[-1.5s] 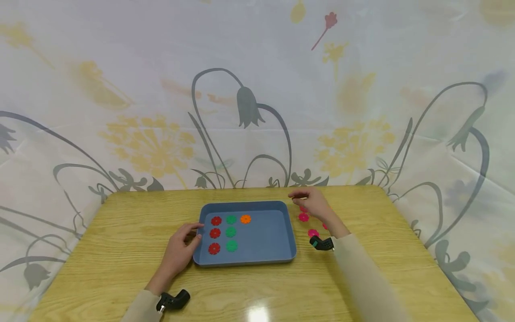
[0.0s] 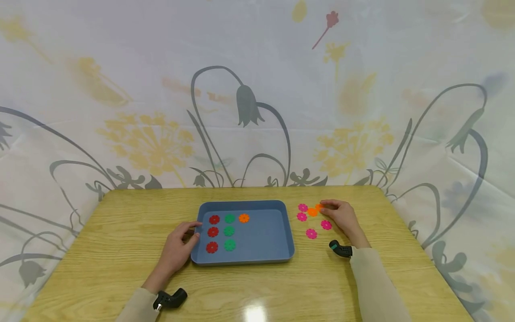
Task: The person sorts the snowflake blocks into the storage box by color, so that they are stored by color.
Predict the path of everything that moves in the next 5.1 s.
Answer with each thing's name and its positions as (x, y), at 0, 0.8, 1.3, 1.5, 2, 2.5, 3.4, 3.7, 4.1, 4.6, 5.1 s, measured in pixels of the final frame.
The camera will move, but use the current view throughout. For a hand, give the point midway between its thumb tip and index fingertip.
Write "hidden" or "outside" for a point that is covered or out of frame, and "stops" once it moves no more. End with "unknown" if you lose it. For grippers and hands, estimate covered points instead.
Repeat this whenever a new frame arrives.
orange snowflake block: (319, 207) (320, 208) (322, 209) (322, 209) (325, 209) (328, 208) (309, 200) (296, 203) (279, 211) (260, 222) (249, 227)
right hand: (322, 205) (322, 206) (321, 208) (321, 208) (323, 207) (327, 202) (310, 196) (298, 199) (281, 206) (262, 216) (252, 222)

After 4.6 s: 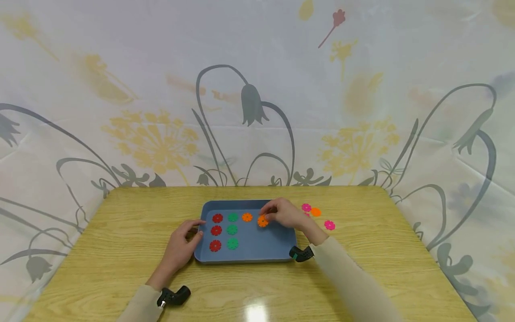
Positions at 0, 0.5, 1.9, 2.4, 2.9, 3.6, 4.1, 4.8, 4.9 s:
orange snowflake block: (263, 221) (252, 226) (248, 230) stops
right hand: (265, 215) (255, 222) (252, 226) (252, 224) (254, 221) (288, 204) (310, 204) (312, 209) (311, 209)

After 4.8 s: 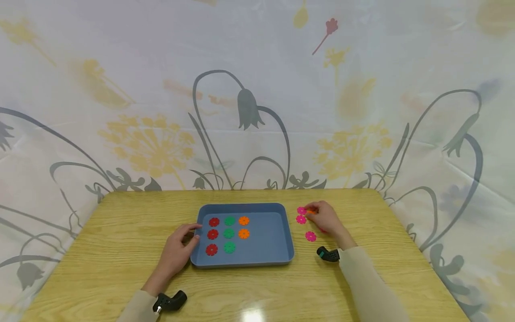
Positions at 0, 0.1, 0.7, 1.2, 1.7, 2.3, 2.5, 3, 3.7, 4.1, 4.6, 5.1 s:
orange snowflake block: (311, 213) (311, 213) (315, 212) (319, 209) (314, 205) (295, 202) (288, 205) (271, 212) (254, 235) (254, 239) (250, 247) (247, 246)
right hand: (307, 211) (307, 212) (310, 211) (317, 207) (313, 201) (297, 199) (290, 202) (274, 209) (256, 229) (256, 235) (251, 242) (250, 241)

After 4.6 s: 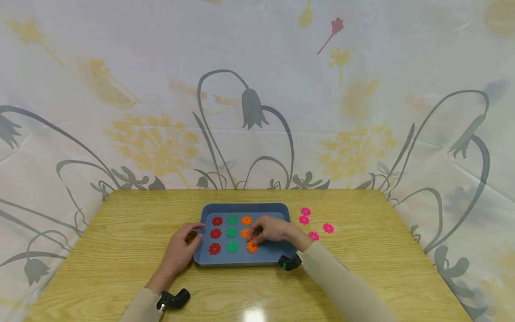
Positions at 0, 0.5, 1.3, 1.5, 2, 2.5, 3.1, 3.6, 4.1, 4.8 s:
right hand: (254, 242) (253, 240) (251, 241) (251, 241) (251, 239) (251, 235) (272, 214) (304, 211) (326, 217) (329, 222)

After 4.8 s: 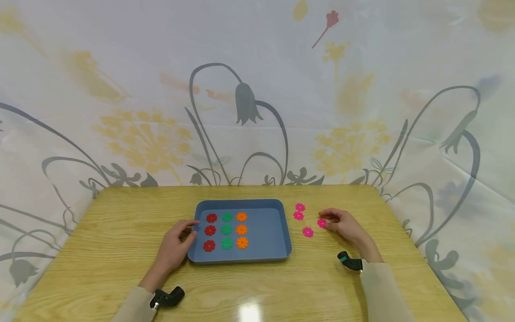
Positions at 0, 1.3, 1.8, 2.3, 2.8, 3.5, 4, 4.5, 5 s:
pink snowflake block: (323, 223) (318, 223) (319, 221) (318, 213) (305, 206) (285, 204) (268, 205) (256, 208) (253, 211)
right hand: (323, 218) (320, 220) (321, 217) (321, 211) (309, 206) (288, 204) (271, 205) (259, 208) (258, 210)

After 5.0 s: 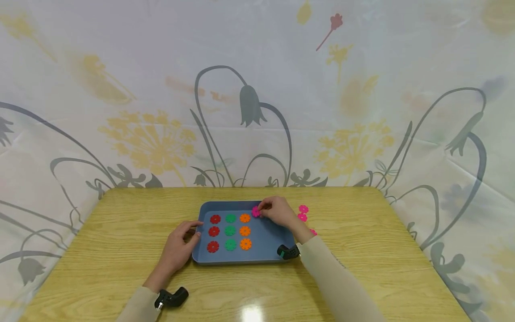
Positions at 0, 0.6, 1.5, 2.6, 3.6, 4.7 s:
right hand: (261, 211) (261, 212) (263, 208) (308, 213) (311, 228) (311, 227)

